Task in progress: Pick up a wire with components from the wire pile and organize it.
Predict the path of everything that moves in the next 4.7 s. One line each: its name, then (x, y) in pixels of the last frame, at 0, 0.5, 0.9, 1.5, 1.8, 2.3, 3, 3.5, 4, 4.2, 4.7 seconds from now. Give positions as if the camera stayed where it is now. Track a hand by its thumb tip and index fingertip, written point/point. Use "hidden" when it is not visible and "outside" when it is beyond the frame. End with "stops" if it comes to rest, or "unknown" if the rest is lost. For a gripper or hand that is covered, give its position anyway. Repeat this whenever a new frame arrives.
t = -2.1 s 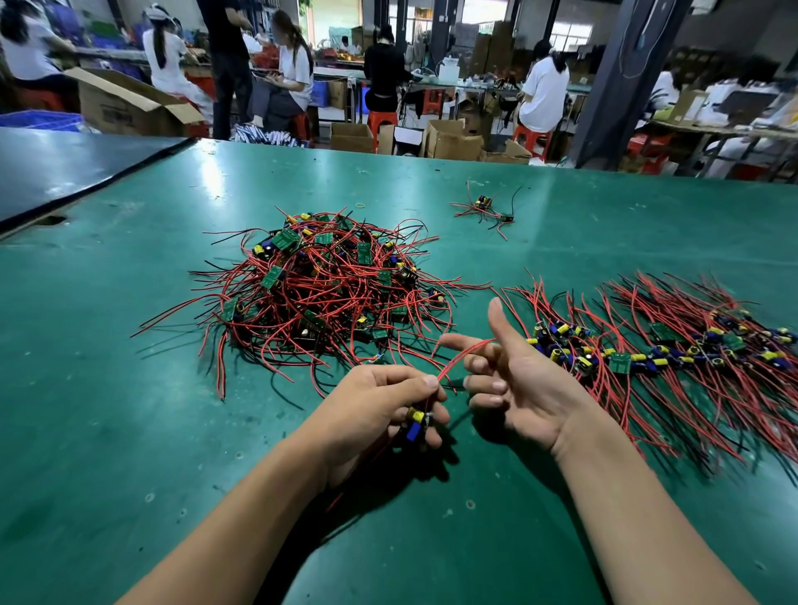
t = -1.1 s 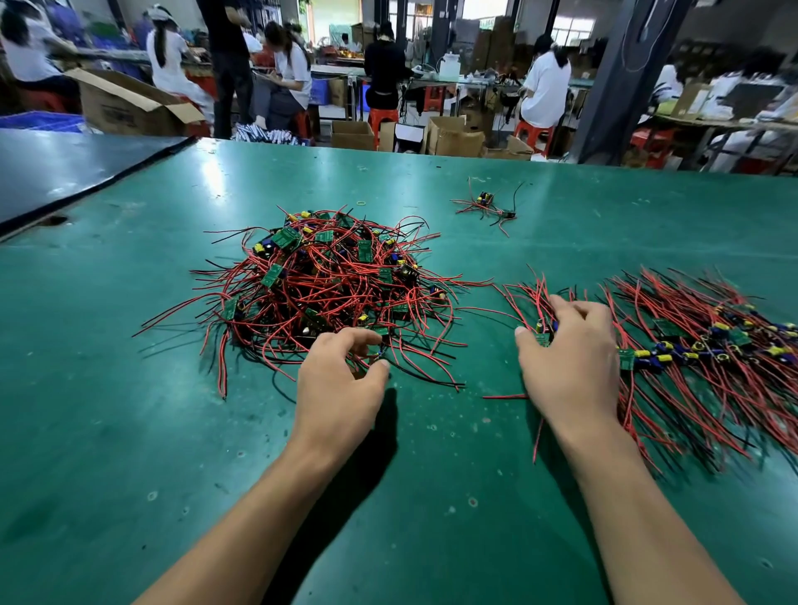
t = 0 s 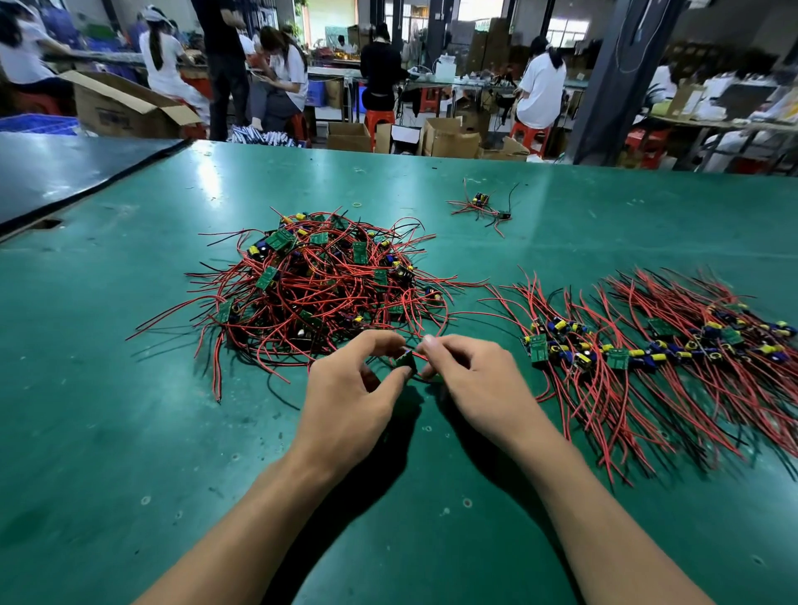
small circuit board with red and black wires: (401, 358) (408, 362) (405, 360) (416, 365) (430, 373) (418, 389) (413, 413) (412, 422) (411, 424) (405, 421) (402, 425)
left hand: (410, 370)/(412, 346) (408, 363)/(389, 327) (403, 353)/(406, 342) (416, 378)/(416, 357) (428, 392)/(425, 378) (427, 359)/(415, 364) (434, 378)/(440, 387) (437, 392)/(439, 401) (438, 387)/(440, 398) (428, 370)/(438, 389) (435, 377)/(441, 396)
right hand: (424, 338)/(422, 368) (415, 362)/(409, 354) (410, 363)/(405, 350) (423, 350)/(436, 333) (428, 336)/(419, 345) (421, 332)/(410, 343) (415, 330)/(402, 360) (439, 314)/(411, 352) (449, 312)/(419, 348) (419, 322)/(389, 356) (457, 307)/(425, 336)

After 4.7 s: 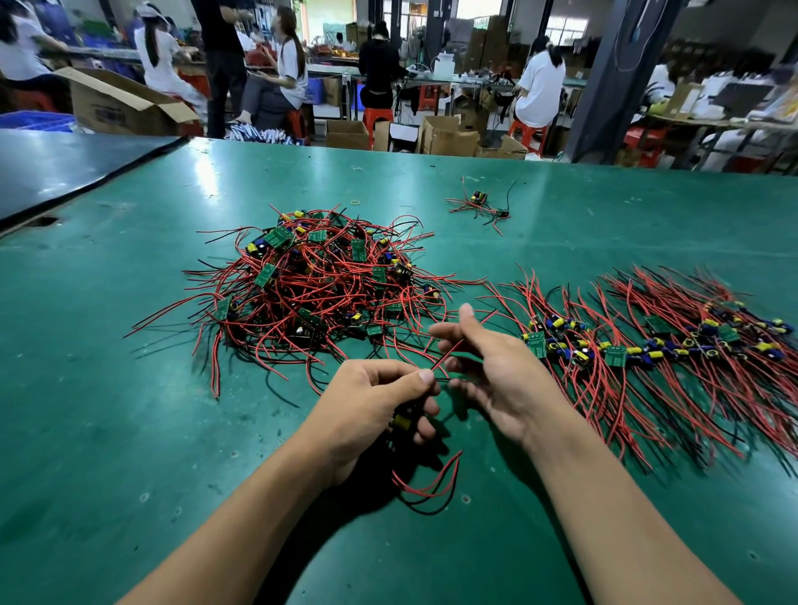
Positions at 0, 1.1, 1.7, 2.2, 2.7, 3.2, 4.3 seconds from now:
small circuit board with red and black wires: (401, 422) (397, 420) (395, 418) (381, 360) (354, 345) (403, 323) (424, 356)
left hand: (434, 374)/(440, 393) (431, 375)/(436, 393) (437, 386)/(439, 409) (368, 315)/(386, 327) (347, 307)/(359, 318) (388, 310)/(400, 331) (431, 362)/(428, 349)
right hand: (456, 304)/(424, 334) (433, 320)/(404, 360) (470, 305)/(440, 346) (396, 385)/(388, 375) (372, 352)/(386, 364) (444, 299)/(421, 298) (420, 326)/(403, 329)

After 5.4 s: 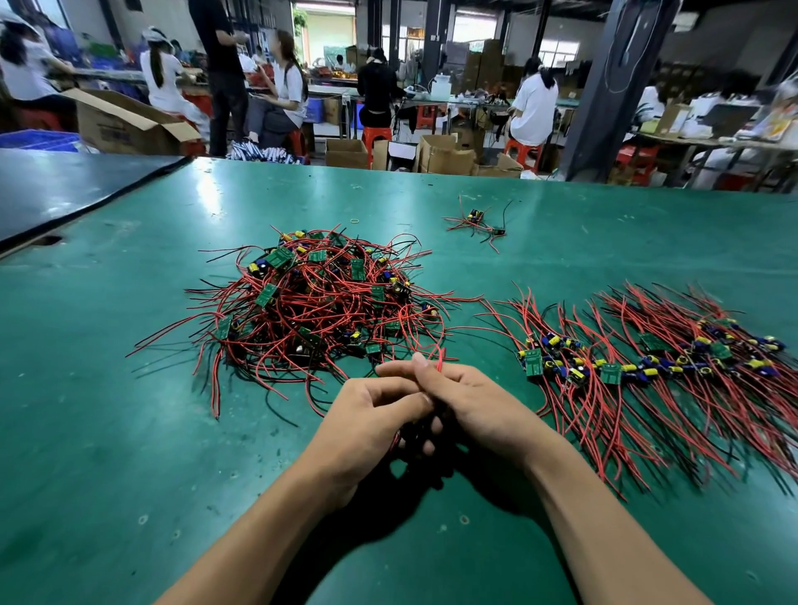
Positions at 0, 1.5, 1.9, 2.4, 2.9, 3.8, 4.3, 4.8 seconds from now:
small circuit board with red and black wires: (413, 433) (412, 436) (411, 439) (409, 440) (405, 438) (406, 448) (393, 422) (397, 388)
left hand: (431, 401)/(439, 416) (427, 391)/(426, 416) (431, 395)/(435, 415) (429, 397)/(433, 418) (424, 392)/(429, 416) (435, 402)/(441, 423) (356, 326)/(412, 346) (323, 317)/(382, 324)
right hand: (408, 354)/(375, 373) (412, 360)/(391, 372) (448, 330)/(423, 357) (461, 327)/(423, 340) (408, 356)/(386, 382) (474, 319)/(434, 361) (445, 321)/(427, 355) (386, 390)/(397, 374)

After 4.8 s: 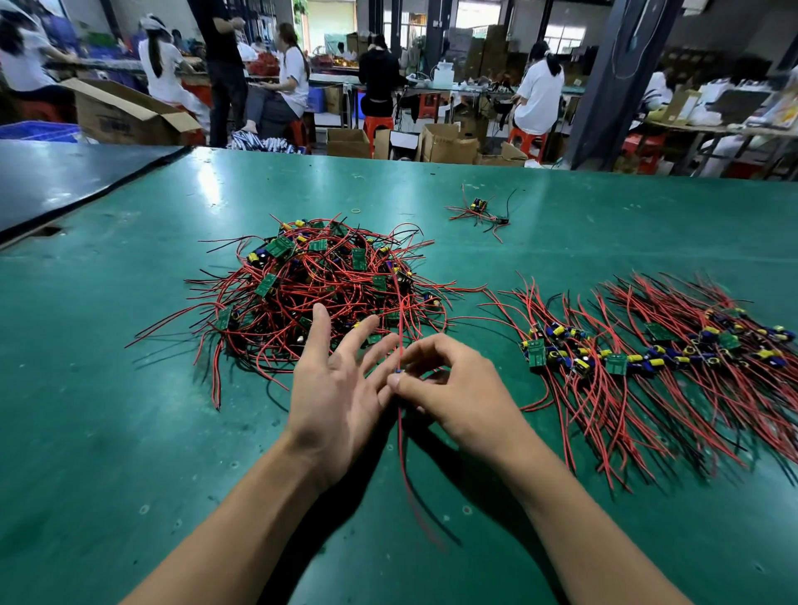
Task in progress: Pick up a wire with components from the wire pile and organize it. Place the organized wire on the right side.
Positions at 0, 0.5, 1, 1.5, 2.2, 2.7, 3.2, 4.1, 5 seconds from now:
small circuit board with red and black wires: (399, 378) (527, 348) (511, 359) stops
small circuit board with red and black wires: hidden (374, 340) (373, 352) (377, 347) (413, 370) (397, 348) (416, 399) (424, 410) (417, 424)
left hand: (324, 306)/(384, 314) (397, 373)/(405, 360) (385, 367)/(396, 360) (366, 329)/(390, 358) (441, 370)/(416, 403) (428, 342)/(411, 348) (452, 397)/(440, 410) (441, 382)/(454, 397) (430, 389)/(443, 408)
right hand: (389, 380)/(400, 364) (493, 331)/(505, 320) (423, 370)/(421, 368) (415, 368)/(416, 369) (418, 358)/(410, 371) (410, 419)/(420, 446) (422, 339)/(399, 370) (421, 350)/(411, 359) (427, 335)/(425, 365)

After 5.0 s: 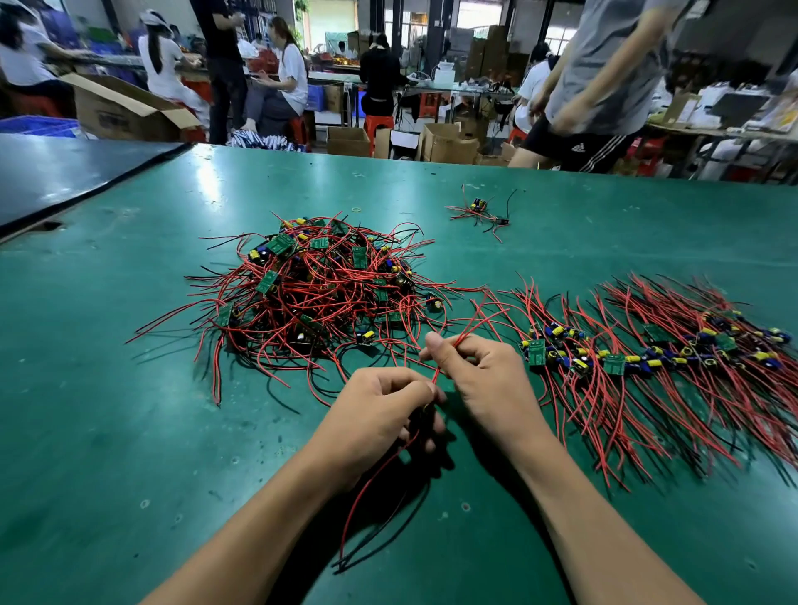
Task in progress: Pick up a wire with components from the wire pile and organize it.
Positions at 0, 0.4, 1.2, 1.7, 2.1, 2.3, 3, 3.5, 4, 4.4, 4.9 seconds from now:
small circuit board with red and black wires: (416, 422) (408, 422) (418, 426) (410, 426) (411, 428) (410, 427) (408, 422) (391, 376) (396, 336) (410, 344) (429, 378)
left hand: (430, 387)/(442, 406) (422, 379)/(426, 403) (436, 385)/(435, 410) (429, 383)/(437, 404) (436, 389)/(439, 412) (436, 388)/(439, 410) (435, 384)/(441, 405) (398, 343)/(415, 337) (381, 324)/(387, 308) (397, 329)/(415, 358) (430, 372)/(422, 366)
right hand: (428, 334)/(425, 363) (403, 358)/(394, 375) (465, 320)/(466, 350) (416, 365)/(411, 368) (466, 330)/(456, 339) (475, 317)/(459, 348) (485, 304)/(450, 329) (431, 350)/(427, 353) (403, 342)/(412, 370) (421, 344)/(423, 371) (416, 351)/(404, 349)

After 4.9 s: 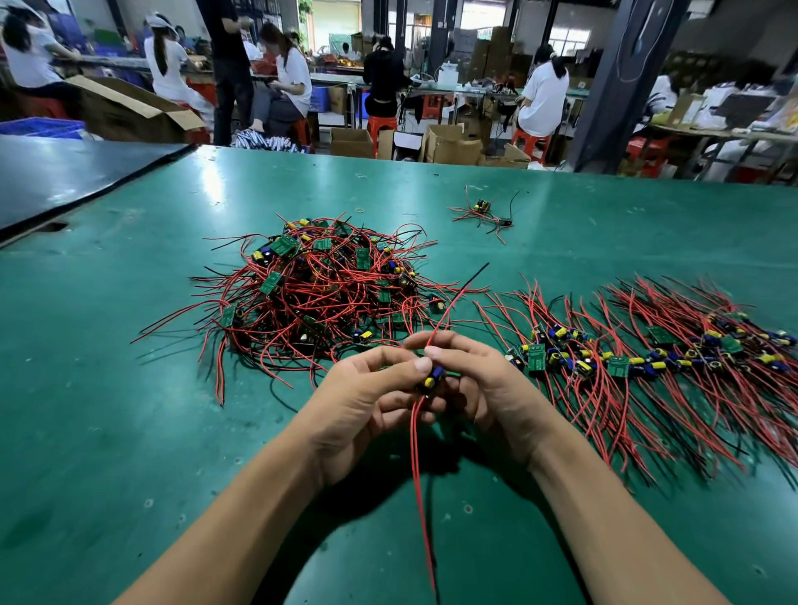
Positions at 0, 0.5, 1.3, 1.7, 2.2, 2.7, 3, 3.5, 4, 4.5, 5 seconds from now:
small circuit board with red and black wires: (431, 379) (435, 405) (416, 407) (417, 410) (424, 416) (410, 423) (409, 425) (410, 429) (401, 422) (405, 433) (408, 433)
left hand: (432, 374)/(424, 368) (438, 397)/(447, 386) (423, 386)/(430, 387) (425, 385)/(433, 392) (437, 395)/(440, 402) (435, 378)/(443, 397) (430, 379)/(429, 403) (440, 384)/(433, 408) (426, 378)/(431, 399) (439, 390)/(434, 409) (437, 390)/(433, 410)
right hand: (418, 352)/(406, 350) (433, 331)/(427, 366) (425, 338)/(448, 378) (410, 349)/(390, 375) (442, 330)/(429, 365) (433, 325)/(422, 370) (421, 339)/(395, 378) (469, 317)/(445, 364) (426, 342)/(414, 373) (444, 324)/(438, 361) (465, 323)/(464, 361)

